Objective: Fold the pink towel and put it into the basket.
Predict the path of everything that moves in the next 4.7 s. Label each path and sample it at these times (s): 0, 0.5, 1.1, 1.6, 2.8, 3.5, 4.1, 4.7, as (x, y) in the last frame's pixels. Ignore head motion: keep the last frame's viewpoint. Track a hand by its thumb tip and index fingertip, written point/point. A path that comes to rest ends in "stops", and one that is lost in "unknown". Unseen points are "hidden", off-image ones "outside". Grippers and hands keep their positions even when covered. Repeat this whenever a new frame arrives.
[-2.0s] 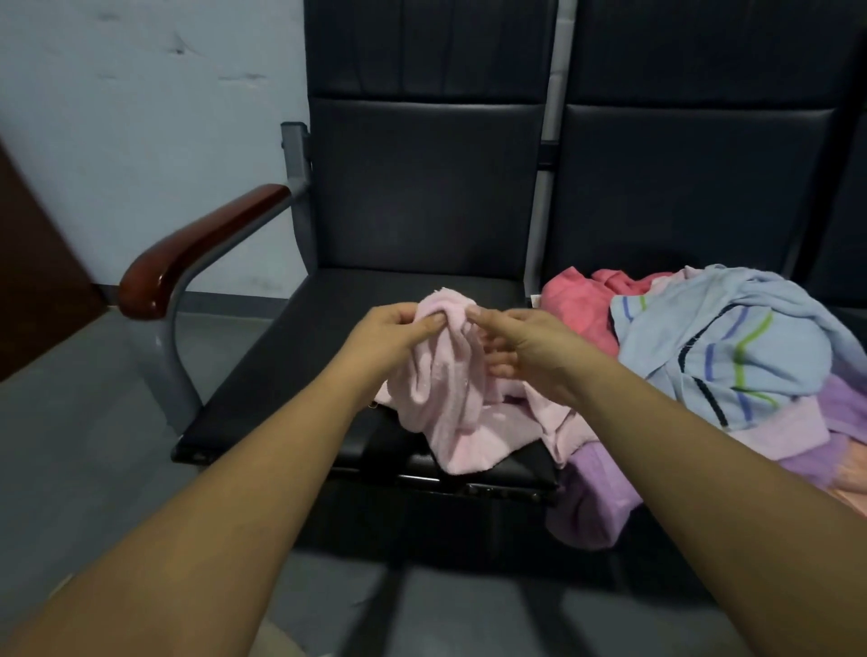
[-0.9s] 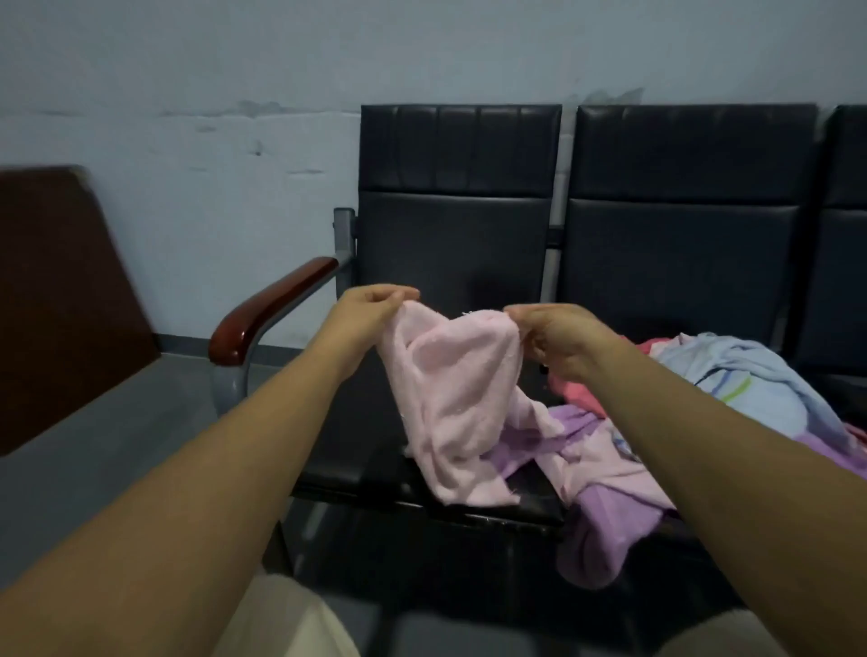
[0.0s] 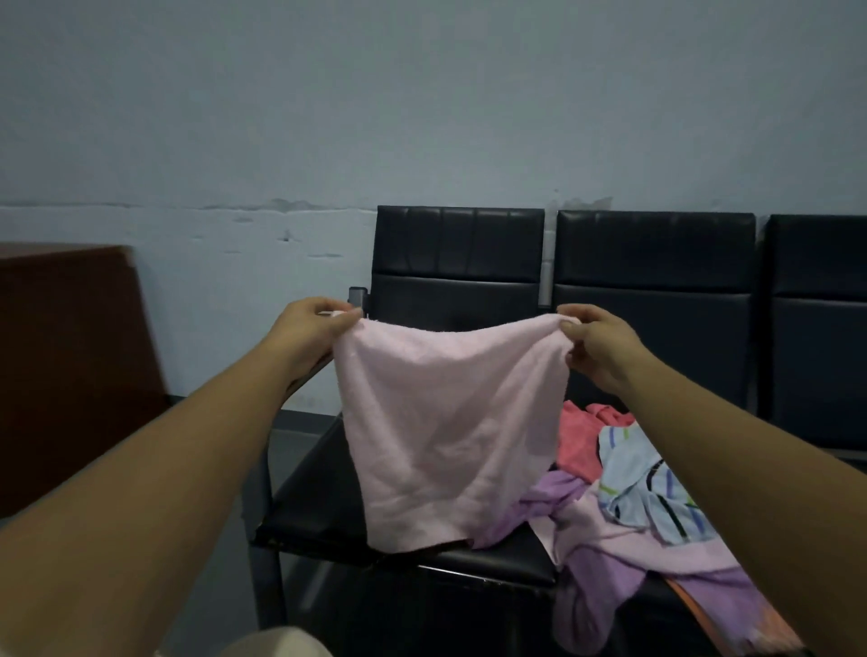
pink towel: (450, 427) (453, 441) (447, 334) (424, 467) (415, 476) (417, 469) (422, 478) (397, 472)
left hand: (359, 317)/(357, 313) (360, 330)/(361, 329) (356, 291)/(360, 284) (331, 441)/(333, 444) (361, 458)/(323, 463) (361, 432)/(358, 421) (382, 467)/(372, 486) (352, 464)/(354, 467)
right hand: (562, 330)/(555, 317) (535, 351)/(535, 346) (534, 299)/(534, 291) (520, 444)/(518, 445) (423, 460)/(431, 442) (392, 478)/(397, 471) (421, 476)/(421, 478) (399, 484)/(392, 469)

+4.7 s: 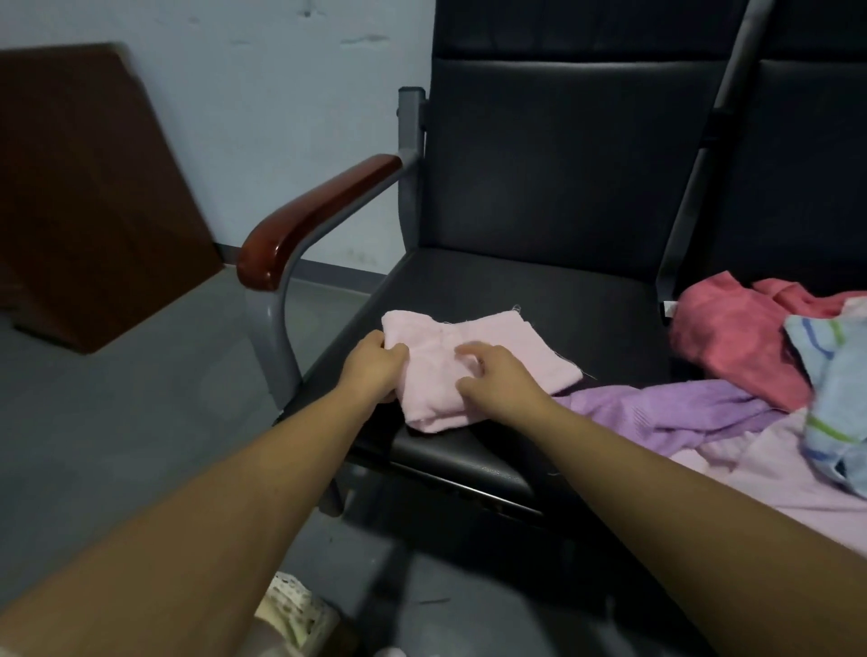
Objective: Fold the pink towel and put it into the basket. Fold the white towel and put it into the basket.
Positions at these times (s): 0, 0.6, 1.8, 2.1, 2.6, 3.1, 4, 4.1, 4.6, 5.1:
pink towel: (461, 363) (455, 377) (404, 326) (243, 353) (110, 566) outside outside outside hidden hidden
left hand: (397, 348)/(400, 351) (440, 317)/(446, 329) (407, 302)/(410, 289) (269, 312)/(268, 290) (109, 529)/(116, 505) (153, 640)/(164, 642) (108, 548)/(95, 575) (114, 472)/(98, 501) (547, 358)/(534, 356) (621, 424)/(626, 407)
right hand: (464, 381)/(453, 358) (458, 317)/(462, 348) (434, 287)/(439, 303) (297, 290)/(315, 308) (153, 506)/(174, 504) (195, 613)/(196, 606) (188, 507)/(200, 503) (218, 437)/(235, 426) (685, 351)/(684, 337) (739, 406)/(734, 367)

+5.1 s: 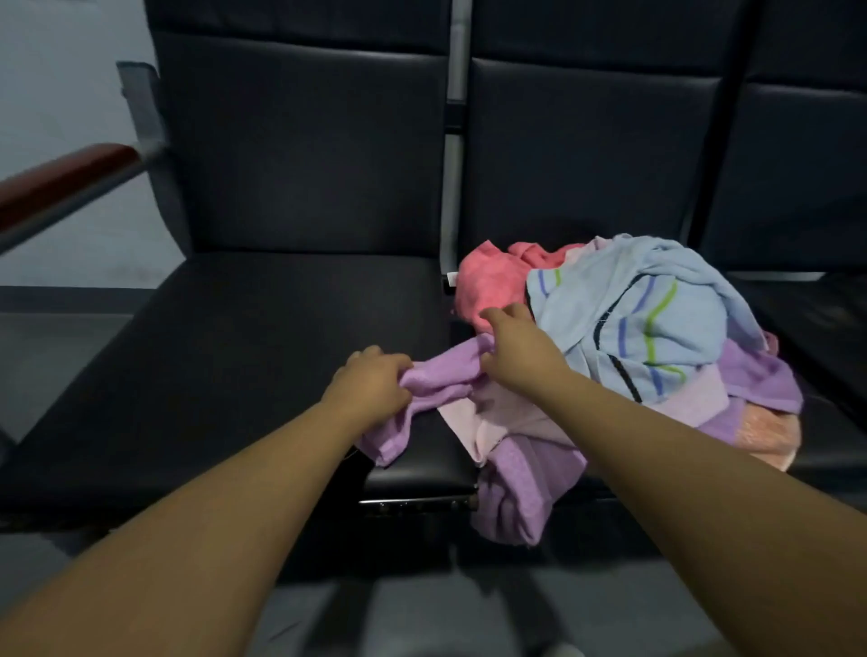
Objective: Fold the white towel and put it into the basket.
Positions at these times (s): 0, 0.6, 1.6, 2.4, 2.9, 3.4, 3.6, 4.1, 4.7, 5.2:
white striped towel: (589, 291) (596, 284) (426, 391) (407, 404) (403, 410) (391, 392) (389, 365) (383, 338) (309, 317) (306, 304)
purple towel: (427, 383) (445, 378) (381, 408) stops
left hand: (405, 392)/(410, 376) (413, 388)/(410, 363) (390, 306)/(402, 347) (318, 341)/(341, 360) (321, 361)/(333, 379) (185, 295)/(217, 275) (186, 339)/(188, 354) (336, 277)/(360, 307) (25, 74)/(8, 63) outside
right hand: (490, 352)/(485, 320) (574, 339)/(574, 332) (416, 353)/(411, 344) (447, 284)/(435, 285) (458, 297)/(443, 302) (485, 231)/(474, 256) (494, 122)/(482, 147) outside/(376, 1) (500, 86)/(476, 93) (528, 15)/(493, 50)

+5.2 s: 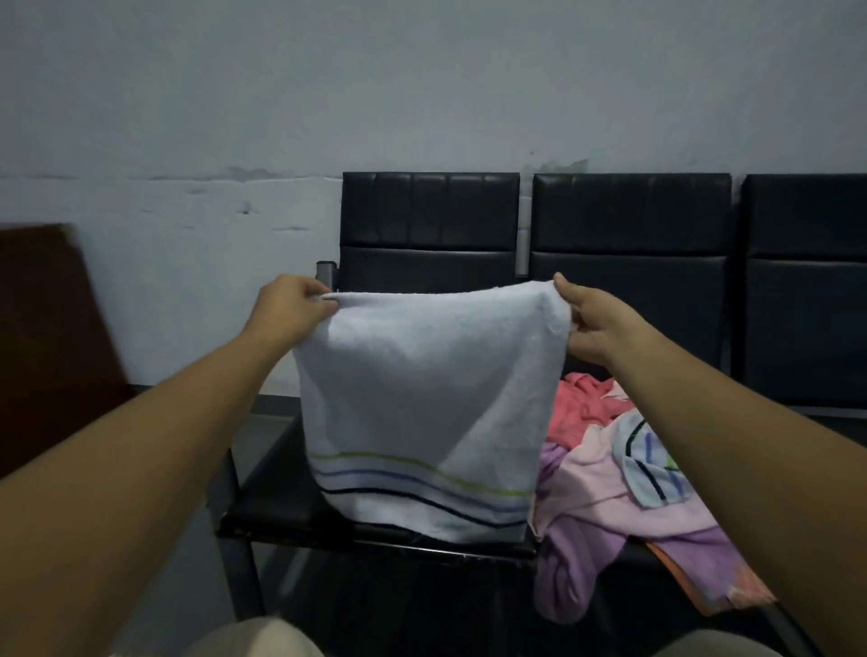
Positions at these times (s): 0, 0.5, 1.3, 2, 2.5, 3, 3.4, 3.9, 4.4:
white striped towel: (431, 406) (429, 440) (411, 352) (399, 450) (399, 475) (386, 461) (385, 457) (391, 449) (388, 459)
left hand: (332, 297)/(331, 295) (348, 322)/(342, 312) (316, 313)/(317, 307) (294, 433)/(292, 434) (298, 445)/(300, 452) (305, 415)/(283, 424) (330, 466)/(306, 476) (312, 429)/(304, 429) (340, 440)/(333, 449)
right hand: (547, 282)/(532, 294) (524, 320)/(525, 324) (505, 301)/(506, 297) (509, 417)/(503, 416) (498, 420)/(496, 424) (462, 412)/(468, 402) (376, 476)/(378, 451) (361, 478)/(364, 463) (377, 452)/(384, 452)

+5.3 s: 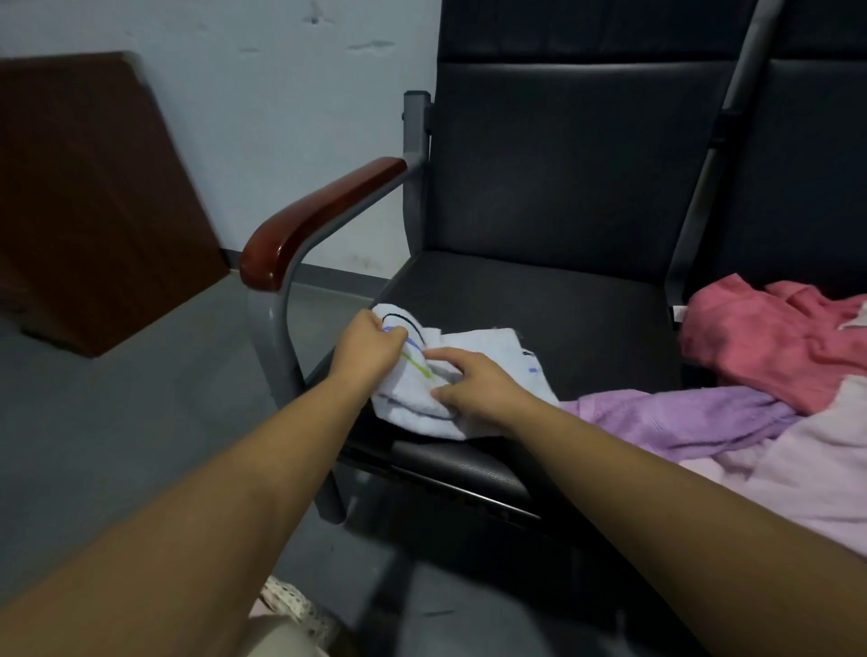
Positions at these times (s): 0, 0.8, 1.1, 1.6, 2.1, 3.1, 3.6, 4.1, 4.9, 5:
white striped towel: (454, 377) (500, 379) (467, 378) (96, 410) outside outside outside hidden hidden hidden
purple towel: (684, 420) (684, 420) (684, 420) (684, 420) (684, 420) (684, 420) (684, 420) (684, 420) (739, 402) (758, 410)
left hand: (396, 327)/(385, 333) (468, 351)/(453, 359) (458, 342)/(455, 336) (175, 342)/(181, 330) outside/(36, 638) outside (95, 408)/(87, 442) (616, 363)/(610, 366) (636, 366)/(637, 383) (636, 375)/(640, 389)
right hand: (435, 387)/(420, 354) (523, 343)/(529, 349) (496, 336)/(492, 345) (230, 324)/(238, 338) (80, 612)/(91, 602) outside/(155, 653) (241, 367)/(277, 347) (770, 375)/(769, 366) (819, 409)/(810, 377) outside

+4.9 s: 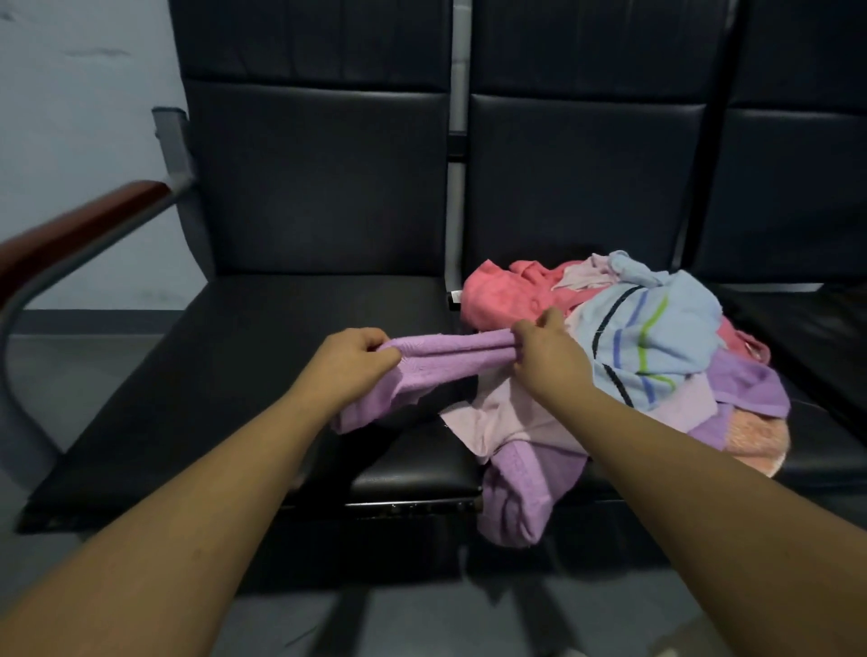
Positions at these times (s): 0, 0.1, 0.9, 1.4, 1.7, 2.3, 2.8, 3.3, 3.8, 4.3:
white striped towel: (648, 336) (648, 336) (653, 321) (544, 327) (502, 340) (455, 417) (429, 413) (398, 416) (380, 431) (379, 409)
purple towel: (427, 366) (436, 368) (442, 435) (442, 435) (442, 435) (442, 435) (442, 435) (442, 435) (442, 435) hidden
pale lilac-pink towel: (522, 417) (522, 417) (529, 391) (621, 339) stops
left hand: (388, 353)/(392, 366) (390, 360)/(396, 371) (478, 375)/(478, 382) (469, 290)/(513, 337) (456, 347)/(473, 324) (468, 330)/(465, 349) (376, 303)/(393, 308) (313, 348)/(309, 343) (283, 362)/(285, 366) (240, 333)/(266, 328)
right hand: (522, 353)/(516, 332) (552, 353)/(547, 337) (586, 332)/(595, 306) (516, 318)/(514, 324) (523, 324)/(528, 336) (454, 344)/(441, 351) (454, 362)/(438, 363) (453, 333)/(432, 333) (456, 393)/(455, 405) (489, 310)/(474, 286)

